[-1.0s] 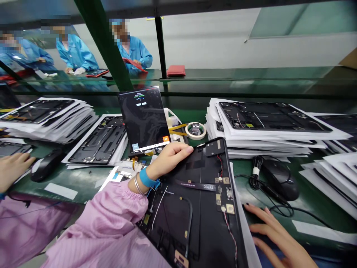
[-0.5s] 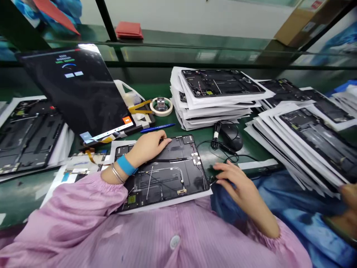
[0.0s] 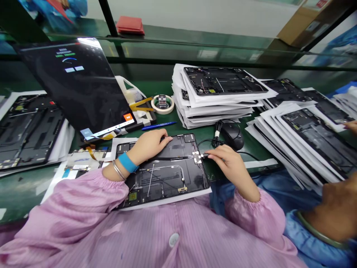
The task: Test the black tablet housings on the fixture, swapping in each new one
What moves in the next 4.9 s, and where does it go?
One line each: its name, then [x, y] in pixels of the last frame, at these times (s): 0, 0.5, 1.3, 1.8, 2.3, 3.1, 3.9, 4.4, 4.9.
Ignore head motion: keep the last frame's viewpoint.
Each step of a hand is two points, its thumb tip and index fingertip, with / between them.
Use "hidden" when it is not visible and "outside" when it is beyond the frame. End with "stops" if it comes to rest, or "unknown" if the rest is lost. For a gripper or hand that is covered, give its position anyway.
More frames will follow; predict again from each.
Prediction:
black tablet housing on white sheet: [165, 170] [172, 170] [174, 169] [164, 169] stops
left hand: [172, 138]/[166, 141] [173, 137]/[169, 138] [165, 124]/[164, 123] [173, 136]/[171, 139] [173, 136]/[171, 140] [67, 92]/[82, 95] [49, 93]/[59, 97] [44, 85]/[31, 66] [174, 136]/[173, 137]
right hand: [210, 154]/[205, 154] [208, 157]/[204, 156] [204, 158]/[200, 154] [212, 156]/[207, 157] [205, 157]/[200, 156] [202, 158]/[200, 152] [203, 157]/[201, 150] [203, 157]/[200, 151] [207, 166]/[203, 163]

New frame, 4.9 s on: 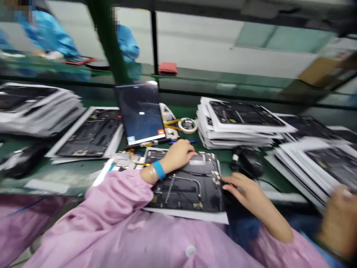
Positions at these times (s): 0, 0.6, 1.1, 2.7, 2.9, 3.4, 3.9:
black cable with plug: [224, 182] [224, 181] [237, 184] [222, 180] [220, 177] [223, 180] [223, 180]
left hand: [198, 154]/[195, 155] [195, 156]/[190, 160] [195, 156]/[190, 160] [197, 155]/[192, 157] [196, 155]/[192, 158] [196, 155]/[192, 159] [195, 156]/[190, 160]
right hand: [227, 187]/[222, 185] [226, 195]/[218, 172] [238, 190]/[234, 180] unknown

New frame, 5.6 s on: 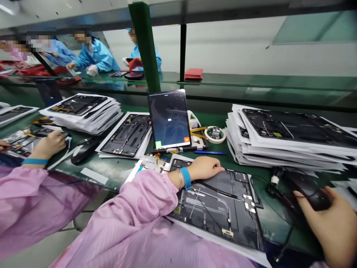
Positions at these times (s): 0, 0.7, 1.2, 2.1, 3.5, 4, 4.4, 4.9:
black tablet housing on white sheet: [215, 205] [213, 204] [206, 198] [202, 200] [195, 200] [197, 200] [198, 201] [200, 201]
blue pen: [210, 153] [210, 153] [210, 153] [283, 197] [207, 155] [212, 155] stops
left hand: [225, 169]/[219, 171] [225, 170]/[218, 172] [194, 139]/[196, 137] [200, 188]/[194, 181] [199, 187]/[190, 189] unknown

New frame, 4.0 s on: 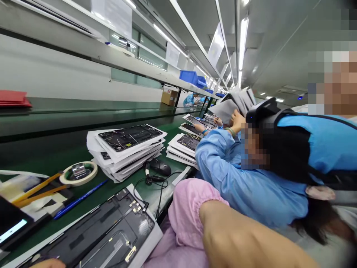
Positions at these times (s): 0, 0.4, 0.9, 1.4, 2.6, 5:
black tablet housing on white sheet: outside outside outside [97, 247] [89, 267] hidden
orange flex ribbon cable: hidden hidden hidden outside [17, 266] outside

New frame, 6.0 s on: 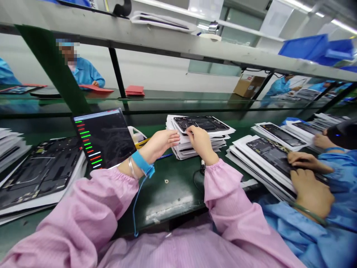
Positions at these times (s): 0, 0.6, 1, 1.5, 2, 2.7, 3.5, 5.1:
black tablet housing on white sheet: [201, 124] [210, 116] [184, 167] [158, 192] [146, 192] stops
orange flex ribbon cable: hidden hidden hidden [107, 171] [123, 180] [129, 183] [131, 182] [127, 182]
left hand: [178, 131]/[181, 132] [188, 121]/[191, 116] [147, 162]/[154, 158] [119, 168]/[119, 169] [131, 182]/[131, 173] [135, 181]/[140, 181] [137, 180]/[142, 181] [138, 179]/[141, 179]
right hand: [189, 132]/[187, 134] [200, 144]/[196, 137] unknown

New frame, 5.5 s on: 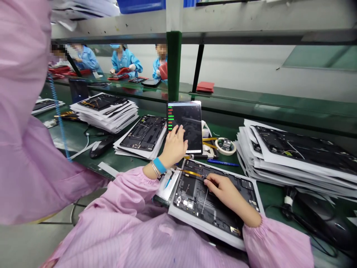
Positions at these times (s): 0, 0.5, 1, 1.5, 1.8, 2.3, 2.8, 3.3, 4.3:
black tablet housing on white sheet: [215, 199] [220, 201] [226, 207] [224, 201] [228, 200] [223, 200] [222, 199] [222, 200] [218, 201]
left hand: [187, 141]/[187, 131] [218, 159]/[217, 151] [228, 178]/[223, 172] [226, 170]/[221, 174] [223, 163]/[222, 166] [225, 176]/[224, 176] [224, 173]/[222, 175] [224, 172]/[223, 173] [239, 175]/[240, 180]

